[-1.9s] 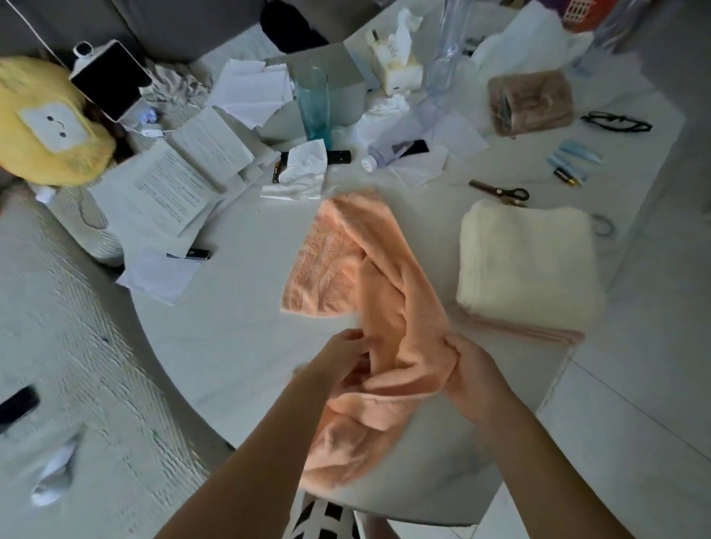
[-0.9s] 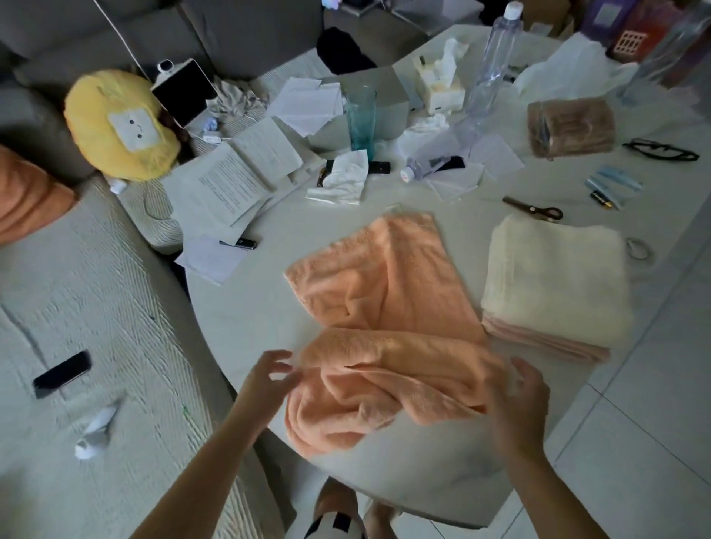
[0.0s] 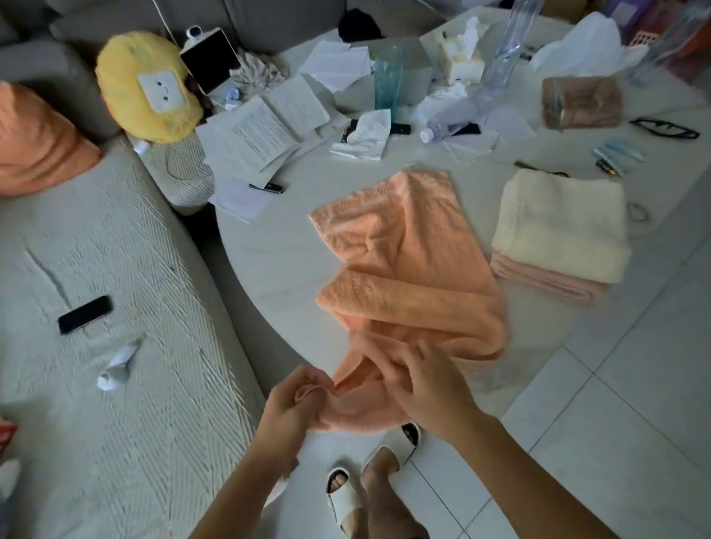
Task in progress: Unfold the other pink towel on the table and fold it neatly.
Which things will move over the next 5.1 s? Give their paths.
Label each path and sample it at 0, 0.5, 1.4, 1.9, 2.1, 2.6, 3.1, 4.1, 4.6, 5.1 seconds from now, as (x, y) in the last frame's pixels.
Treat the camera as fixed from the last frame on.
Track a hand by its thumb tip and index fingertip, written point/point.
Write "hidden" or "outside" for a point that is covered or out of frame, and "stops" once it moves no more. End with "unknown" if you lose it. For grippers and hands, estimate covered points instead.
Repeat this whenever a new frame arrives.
peach-orange towel: (405, 289) (399, 329) (408, 341) (417, 314) (415, 299) (397, 263) (397, 245) (392, 241) (387, 249) (385, 254)
left hand: (318, 403)/(335, 396) (283, 441)/(298, 415) (291, 343)/(295, 354) (342, 265)/(350, 275) (337, 252)/(347, 258) (331, 191)/(333, 193) (330, 201)/(330, 209) (323, 197)/(320, 199) (319, 171)/(308, 167) (311, 310)/(305, 309)
right hand: (390, 378)/(392, 358) (398, 422)/(408, 423) (517, 395)/(504, 383) (497, 326)/(487, 325) (479, 273)/(488, 287) (469, 171)/(466, 183) (446, 187)/(451, 190) (448, 188)/(444, 191) (450, 191)/(460, 185) (468, 313)/(475, 294)

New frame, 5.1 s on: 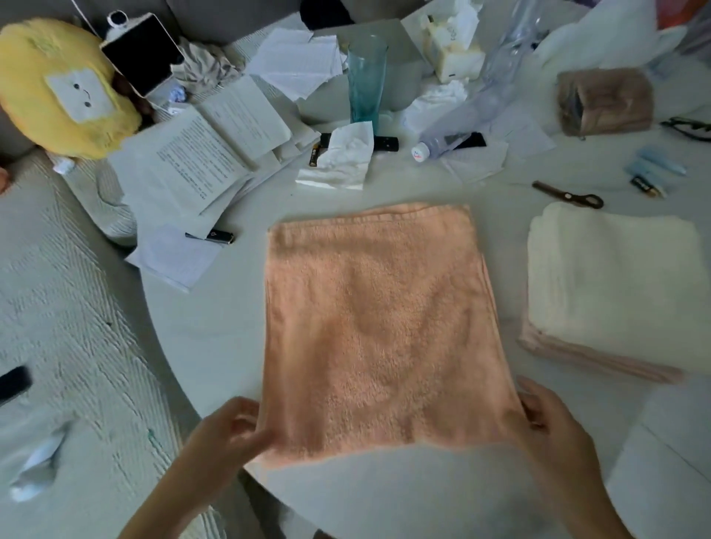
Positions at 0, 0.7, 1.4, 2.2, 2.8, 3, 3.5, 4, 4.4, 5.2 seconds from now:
peach-orange towel: (380, 333) (380, 375) (386, 379) (373, 383) (377, 384) (372, 366) (374, 344) (377, 334) (369, 340) (369, 340)
left hand: (279, 437)/(271, 433) (261, 493)/(266, 501) (287, 338)/(295, 351) (235, 329)/(239, 351) (267, 268)/(254, 251) (264, 235)/(273, 228) (308, 233)/(300, 231) (304, 205)/(299, 213) (349, 288)/(352, 249) (312, 367)/(297, 319)
right hand: (500, 415)/(507, 384) (548, 483)/(550, 484) (484, 332)/(489, 352) (491, 339)/(497, 367) (435, 257)/(461, 230) (431, 260)/(431, 250) (469, 237)/(467, 234) (473, 221)/(475, 223) (370, 276)/(387, 239) (425, 361)/(459, 321)

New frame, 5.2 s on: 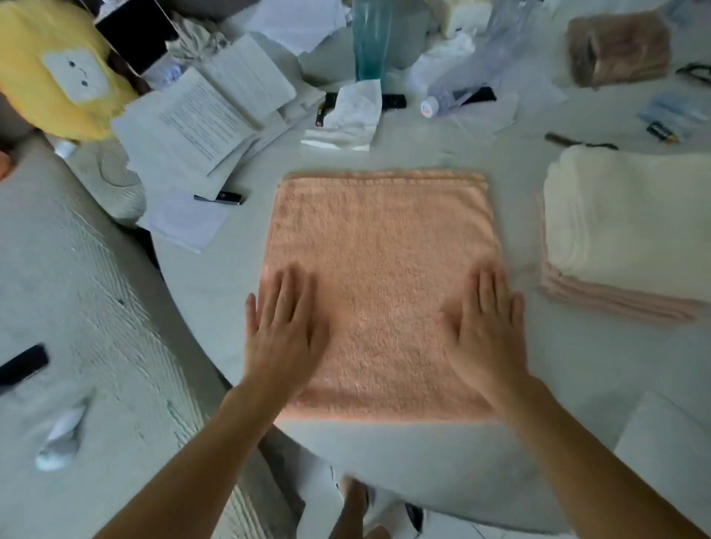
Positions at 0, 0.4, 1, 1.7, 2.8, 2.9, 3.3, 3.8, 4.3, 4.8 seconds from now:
peach-orange towel: (383, 295) (383, 295) (382, 304) (380, 295) (379, 269) (379, 269) (379, 269) (381, 272) (378, 297) (381, 307)
left hand: (329, 318)/(312, 272) (314, 429)/(298, 362) (277, 437)/(295, 413) (227, 319)/(230, 312) (357, 255)/(347, 205) (345, 274)/(333, 203) (361, 253)/(360, 212) (301, 233)/(288, 202) (297, 286)/(270, 260) (295, 292)/(267, 267)
right hand: (442, 310)/(475, 272) (491, 411)/(489, 355) (530, 433)/(499, 402) (542, 315)/(534, 312) (398, 260)/(410, 222) (443, 258)/(469, 222) (391, 246)/(410, 210) (344, 282)/(363, 241) (450, 317)/(453, 269) (312, 445)/(325, 370)

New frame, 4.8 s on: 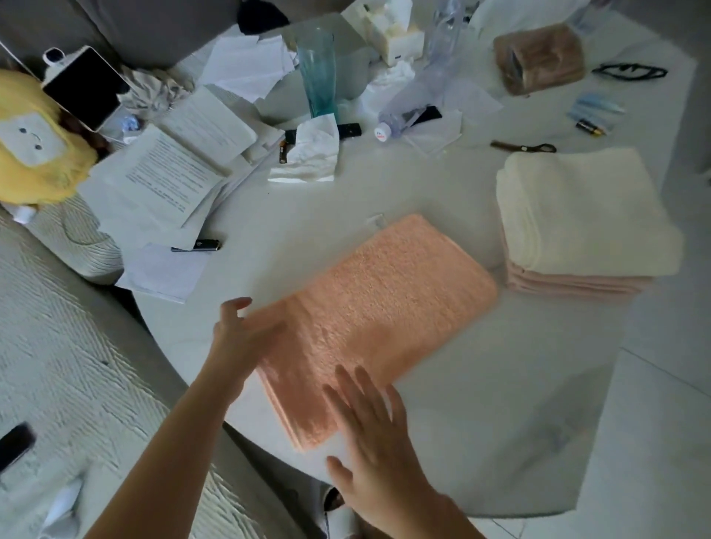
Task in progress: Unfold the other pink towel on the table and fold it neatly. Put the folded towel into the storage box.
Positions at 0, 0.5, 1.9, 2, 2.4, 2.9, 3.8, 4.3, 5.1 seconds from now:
peach-orange towel: (369, 322) (365, 362) (392, 350) (393, 347) (484, 237) (550, 216) outside outside outside
folded cream towel: (585, 213) (585, 213) (585, 213) (585, 213) (585, 213) (576, 271) outside outside outside
left hand: (285, 324)/(254, 304) (257, 414)/(273, 368) (361, 309)/(348, 334) (363, 307)/(348, 330) (436, 197)/(436, 205) (573, 184)/(530, 230) outside outside outside
right hand: (325, 469)/(326, 394) (371, 494)/(354, 458) (448, 321)/(458, 341) (450, 324)/(453, 348) (576, 201)/(564, 214) (650, 187)/(607, 228) outside outside outside

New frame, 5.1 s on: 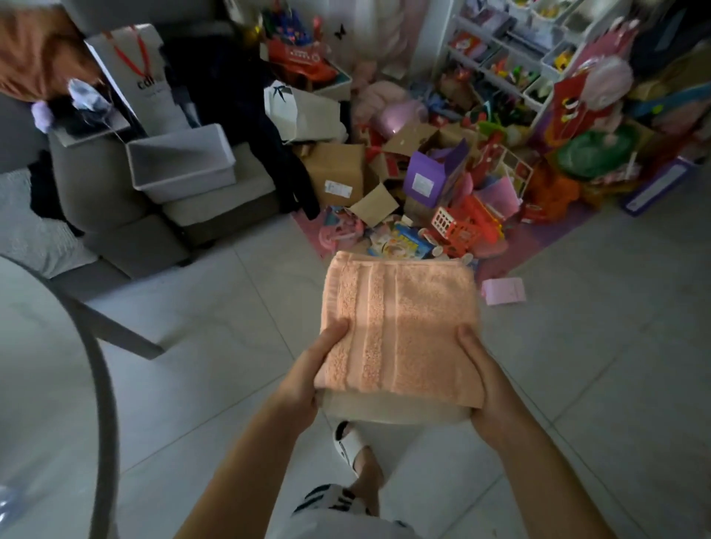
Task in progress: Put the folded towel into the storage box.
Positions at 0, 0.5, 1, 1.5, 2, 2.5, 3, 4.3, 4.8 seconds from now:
peach-orange towel: (400, 328) (294, 139) (161, 72) (64, 93) (67, 130) (61, 135) (54, 125) (170, 175) (151, 133)
folded cream towel: (394, 408) (306, 179) (180, 104) (71, 118) (64, 118) (50, 153) (69, 144) stops
left hand: (349, 324)/(372, 338) (260, 134)/(278, 151) (132, 75)/(155, 95) (29, 97)/(47, 104) (38, 137)/(56, 151) (33, 140)/(53, 157) (40, 134)/(28, 148) (162, 178)/(165, 178) (119, 134)/(127, 132)
right hand: (456, 332)/(426, 334) (327, 122)/(320, 143) (189, 62)/(190, 81) (94, 94)/(98, 107) (85, 124)/(95, 134) (76, 125)/(85, 139) (63, 113)/(76, 121) (187, 179)/(189, 179) (144, 147)/(150, 150)

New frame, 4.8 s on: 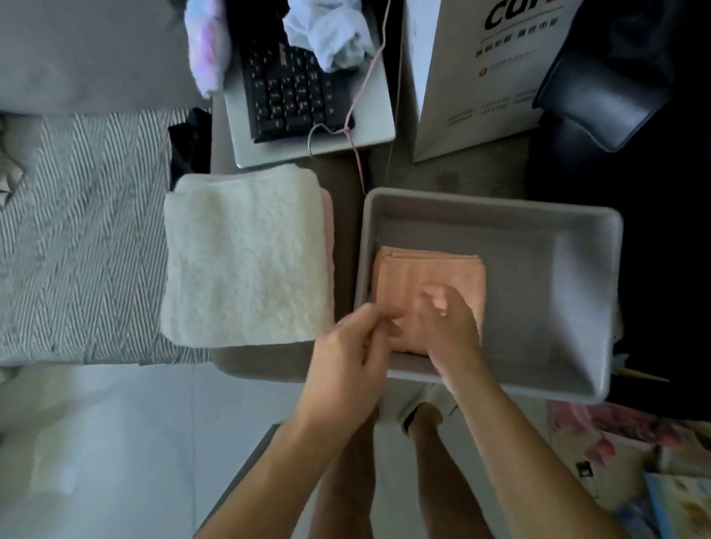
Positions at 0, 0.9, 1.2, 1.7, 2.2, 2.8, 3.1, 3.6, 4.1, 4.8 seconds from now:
folded cream towel: (247, 258) (341, 270) (546, 287) (539, 301) stops
folded pale pink towel: (329, 250) (329, 250) (329, 250) (329, 250) (329, 250) (329, 250) (329, 250) (329, 250) (264, 261) (452, 301)
left hand: (384, 324)/(407, 314) (278, 297)/(246, 256) (507, 310)/(483, 271) (470, 343)/(475, 303) (460, 328)/(464, 293) (489, 297)/(490, 256) (486, 321)/(478, 278) (492, 323)/(495, 297) (224, 287)/(193, 269) (397, 344)/(409, 293)
right hand: (415, 292)/(420, 282) (409, 293)/(399, 278) (569, 321)/(563, 305) (479, 320)/(475, 285) (492, 332)/(516, 280) (522, 323)/(542, 279) (515, 300)/(551, 266) (503, 295)/(519, 259) (299, 278)/(319, 269) (474, 345)/(502, 305)

